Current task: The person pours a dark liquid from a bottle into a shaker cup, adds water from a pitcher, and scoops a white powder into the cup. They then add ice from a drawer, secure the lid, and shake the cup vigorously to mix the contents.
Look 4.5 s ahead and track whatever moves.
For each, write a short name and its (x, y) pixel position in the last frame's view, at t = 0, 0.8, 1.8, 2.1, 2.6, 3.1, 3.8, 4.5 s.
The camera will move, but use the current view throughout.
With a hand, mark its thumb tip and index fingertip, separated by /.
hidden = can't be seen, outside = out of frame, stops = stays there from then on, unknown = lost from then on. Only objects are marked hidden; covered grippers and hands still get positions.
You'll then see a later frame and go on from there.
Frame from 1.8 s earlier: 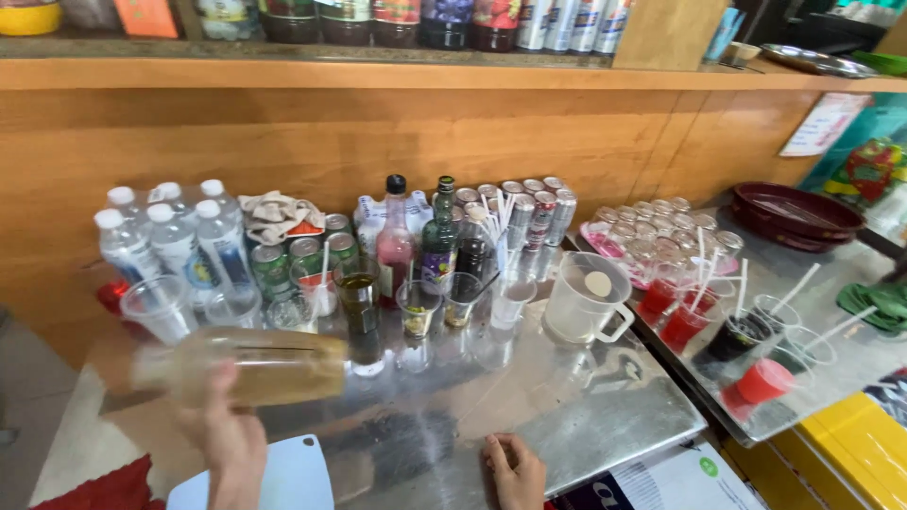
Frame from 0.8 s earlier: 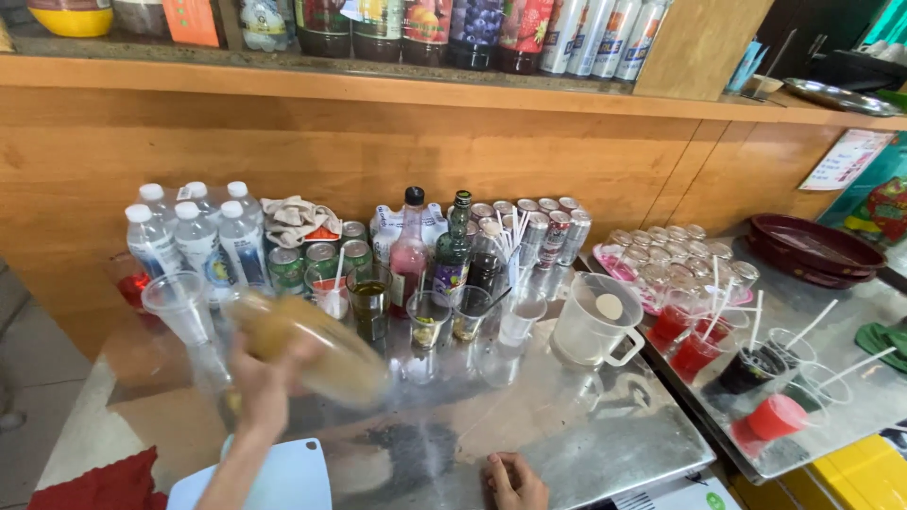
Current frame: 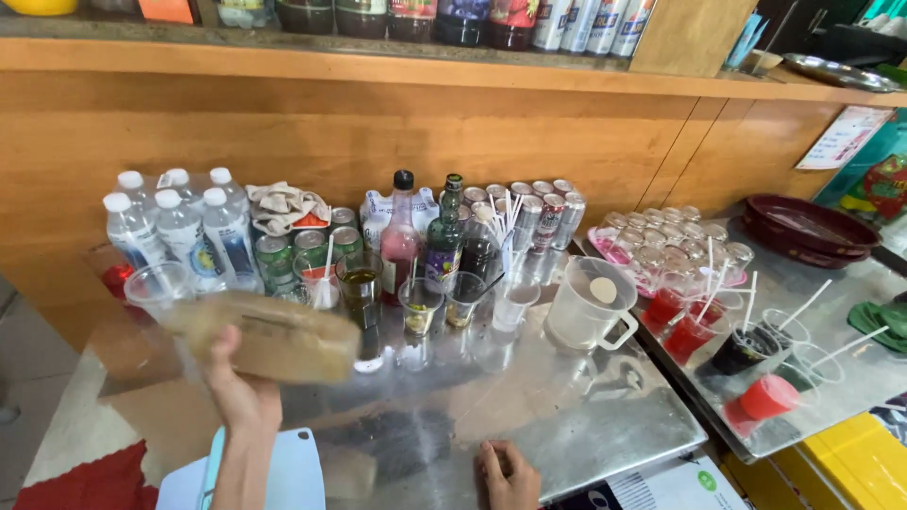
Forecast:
clear plastic cocktail shaker: (266, 337) (246, 342) (263, 328) (265, 310) (275, 334) (282, 349) (279, 353) (325, 386)
left hand: (234, 334)/(223, 315) (205, 334)/(215, 310) (240, 316)/(226, 306) (248, 304)/(231, 289) (241, 321)/(241, 308) (265, 333)/(248, 316) (262, 336)/(240, 325) (321, 363)/(302, 334)
right hand: (486, 446)/(484, 452) (486, 446)/(486, 453) (495, 441)/(489, 455) stops

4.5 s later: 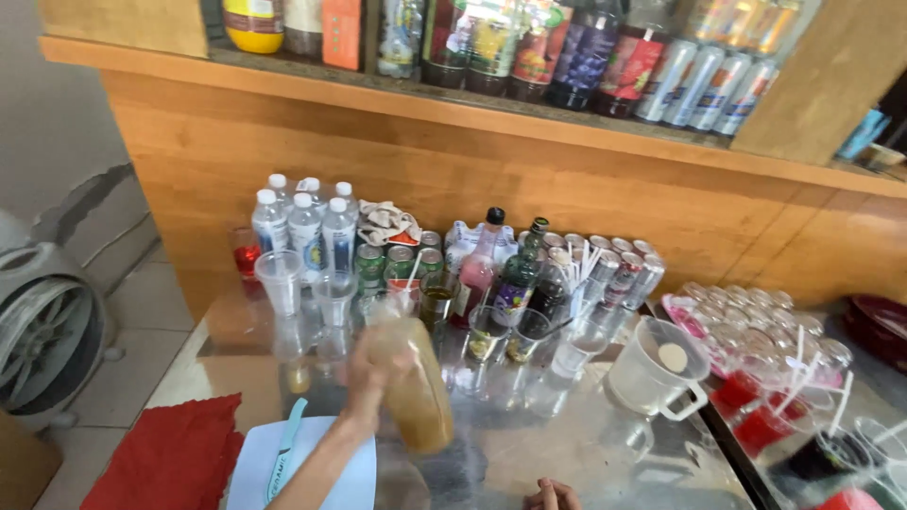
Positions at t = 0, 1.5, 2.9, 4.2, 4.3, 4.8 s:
clear plastic cocktail shaker: (408, 380) (366, 340) (388, 363) (427, 393) (418, 362) (392, 341)
left hand: (411, 358)/(396, 330) (343, 324)/(325, 311) (384, 345)/(352, 321) (436, 378)/(389, 336) (414, 342)/(390, 316) (381, 323)/(374, 319)

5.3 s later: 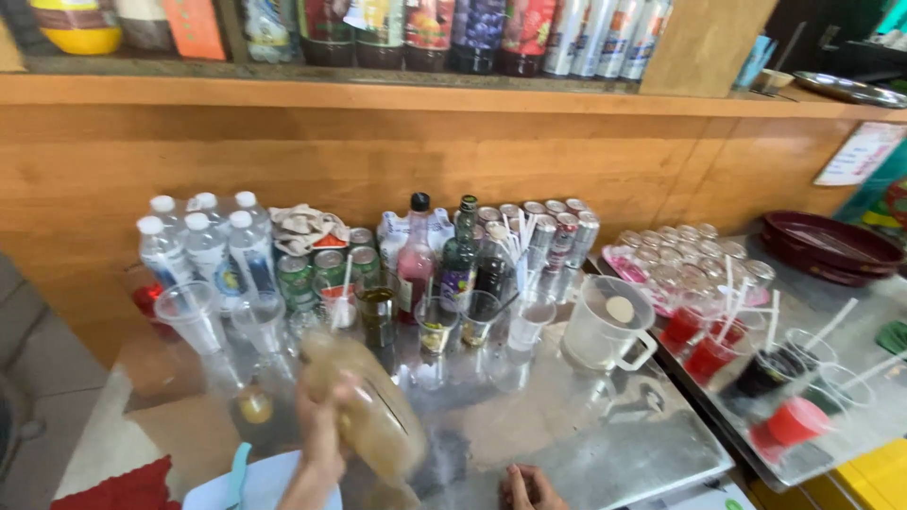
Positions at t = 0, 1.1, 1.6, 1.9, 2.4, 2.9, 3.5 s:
clear plastic cocktail shaker: (363, 404) (340, 399) (349, 420) (326, 407) (353, 425) (340, 416) (278, 391)
left hand: (354, 386)/(342, 373) (319, 378)/(290, 362) (327, 394)/(309, 378) (306, 385)/(273, 372) (349, 398)/(321, 375) (340, 397)/(307, 365) (256, 373)/(229, 365)

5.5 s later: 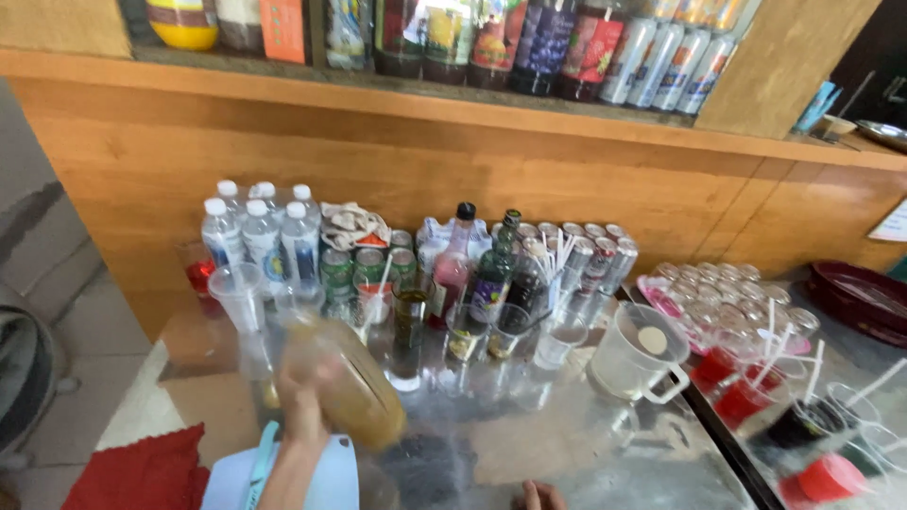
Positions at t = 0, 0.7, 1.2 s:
clear plastic cocktail shaker: (343, 380) (367, 373) (380, 397)
left hand: (333, 366)/(314, 341) (361, 352)/(341, 333) (374, 369)/(349, 342)

